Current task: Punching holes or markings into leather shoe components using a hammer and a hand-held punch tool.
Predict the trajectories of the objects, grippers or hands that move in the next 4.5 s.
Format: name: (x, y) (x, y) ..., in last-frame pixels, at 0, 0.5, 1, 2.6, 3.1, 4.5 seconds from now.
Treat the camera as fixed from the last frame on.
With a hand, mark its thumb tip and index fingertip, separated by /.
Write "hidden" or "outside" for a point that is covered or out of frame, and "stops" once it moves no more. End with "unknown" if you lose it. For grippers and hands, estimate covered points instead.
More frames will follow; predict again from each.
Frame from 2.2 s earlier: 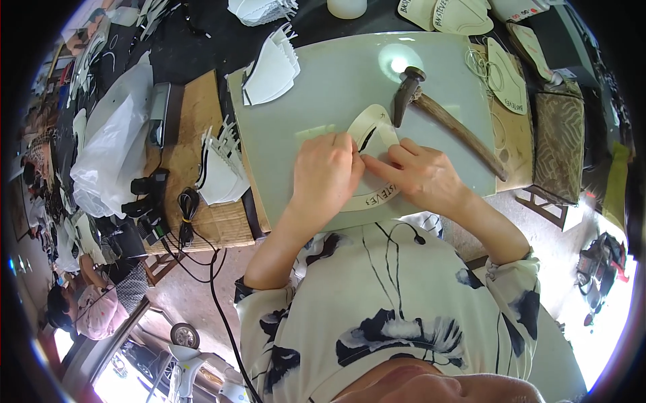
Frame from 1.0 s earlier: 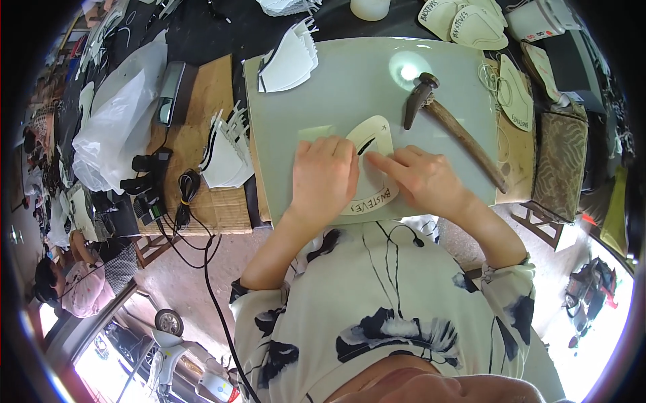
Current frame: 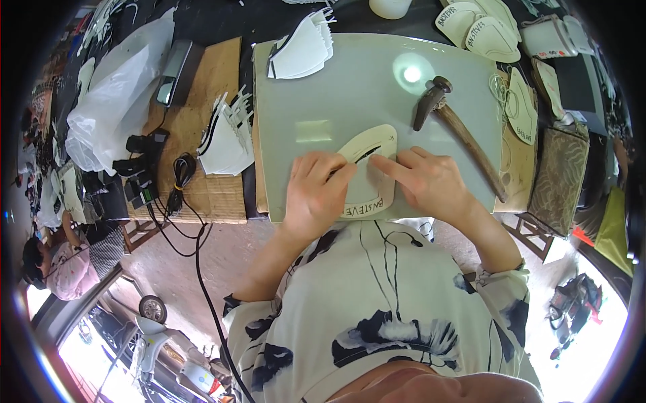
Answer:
wooden-handled hammer: (459, 129) (459, 129) (459, 129) (413, 168) (407, 174) (405, 156)
left hand: (342, 173)/(351, 165) (345, 192)/(355, 171) (348, 194)/(358, 171) (343, 190)/(351, 175) (336, 185)/(343, 170) (341, 188)/(352, 177)
right hand: (403, 177)/(377, 159) (408, 176)/(374, 162) (420, 171)/(386, 153) (398, 173)/(412, 169) (391, 177)/(407, 173) (382, 162)/(405, 164)

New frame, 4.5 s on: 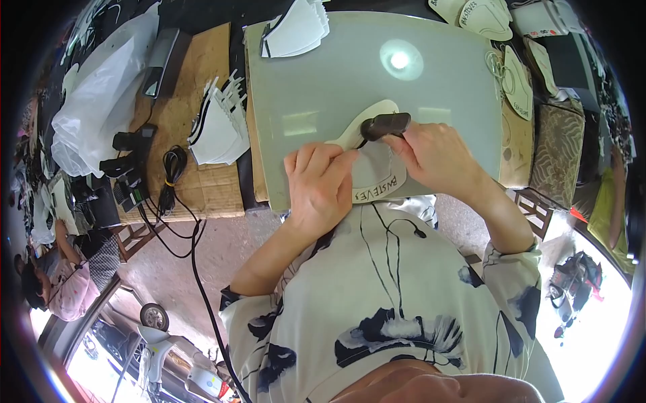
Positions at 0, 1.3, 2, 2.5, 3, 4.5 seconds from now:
wooden-handled hammer: (407, 133) (456, 120) (403, 161) (415, 161) (411, 159) (389, 176)
left hand: (343, 170)/(355, 157) (338, 175)/(346, 158) (350, 180)/(355, 162) (349, 182)/(353, 163) (351, 177)/(355, 163) (347, 189)/(343, 175)
right hand: (385, 140)/(408, 141) (431, 122)/(440, 119) (398, 164)/(416, 160) (396, 163)/(415, 157) (394, 165)/(410, 158) (383, 175)/(401, 166)

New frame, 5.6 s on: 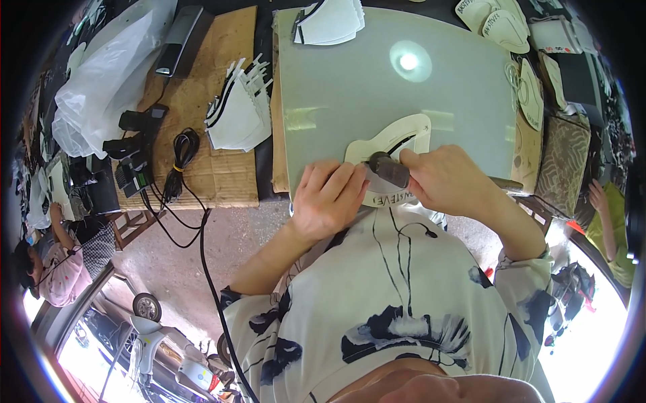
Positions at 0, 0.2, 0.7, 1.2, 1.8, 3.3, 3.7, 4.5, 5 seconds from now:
wooden-handled hammer: (406, 175) (401, 173) (396, 180) (438, 137) (467, 129) (451, 102) (466, 103) (450, 84) (465, 110)
cream lettered shoe template: (392, 155) (391, 153) (390, 154) (392, 164) (408, 138) stops
white shoe piece with black trim: (389, 169) (389, 169) (388, 167) (385, 163) (396, 147) (242, 90) (246, 125) stops
left hand: (357, 181)/(363, 166) (359, 182)/(360, 168) (356, 179)/(350, 176) (353, 168)/(349, 156) (363, 135)/(359, 135) (249, 64)/(233, 47) (334, 18)/outside (328, 12)/outside (333, 15)/(317, 9)
right hand: (401, 178)/(414, 167) (396, 178)/(411, 168) (386, 178)/(406, 170) (422, 131)/(435, 127) (452, 100)/(466, 102) (435, 90)/(451, 79) (450, 90)/(455, 84) (425, 52)/(429, 66) (444, 59)/(436, 71)

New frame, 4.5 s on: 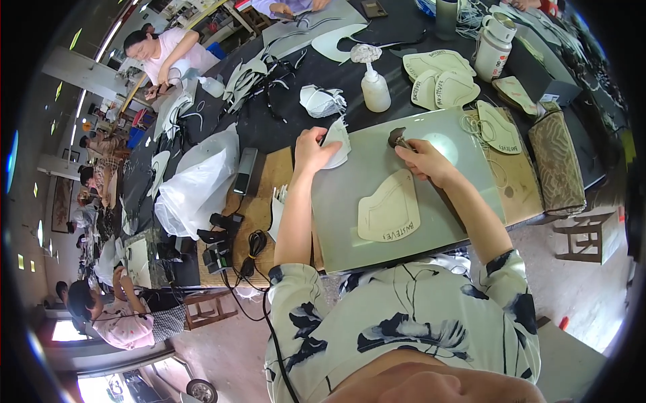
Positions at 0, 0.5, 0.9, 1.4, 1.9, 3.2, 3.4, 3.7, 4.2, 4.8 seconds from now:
wooden-handled hammer: (422, 163) (433, 177) (445, 194) (408, 181) (439, 175) (448, 192) (444, 192) (441, 197) (452, 222) (454, 223)
cream lettered shoe template: (390, 209) (390, 209) (390, 209) (390, 209) (390, 209) (390, 209) (404, 214) stops
stack of white shoe pieces: (336, 144) (336, 151) (334, 136) (335, 134) (334, 134) (352, 153) stops
white shoe piece with black trim: hidden (330, 149) (313, 150) (312, 163) (404, 170) (411, 174) (408, 173) (406, 189) (390, 195) (395, 207)
left hand: (335, 143)/(321, 132) (334, 146)/(324, 145) (310, 140)/(313, 140) (304, 151)/(309, 148) (336, 146)/(324, 122) (382, 220)/(384, 184) (397, 229)/(398, 199) (391, 187)/(387, 180) (384, 194)/(380, 190) (392, 210)/(381, 193)
right hand: (395, 149)/(404, 158) (401, 149)/(403, 159) (415, 166)/(419, 176) (366, 151)/(370, 154) (407, 165)/(414, 152) (422, 171)/(429, 159) (417, 173)/(425, 160) (414, 186)/(422, 171) (430, 196)/(430, 198) (431, 194)/(431, 199)

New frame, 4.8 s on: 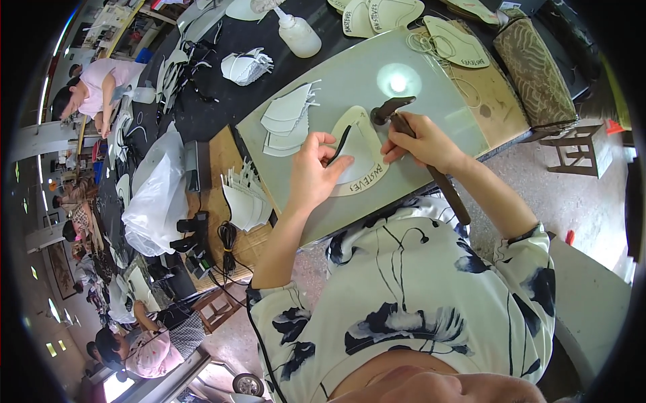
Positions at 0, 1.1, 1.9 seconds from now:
wooden-handled hammer: (426, 159) (411, 159) (404, 123)
left hand: (351, 160)/(333, 144) (338, 163)/(319, 146) (339, 167)/(333, 154)
right hand: (390, 132)/(392, 136) (380, 150)/(377, 148) (387, 125)/(398, 118)

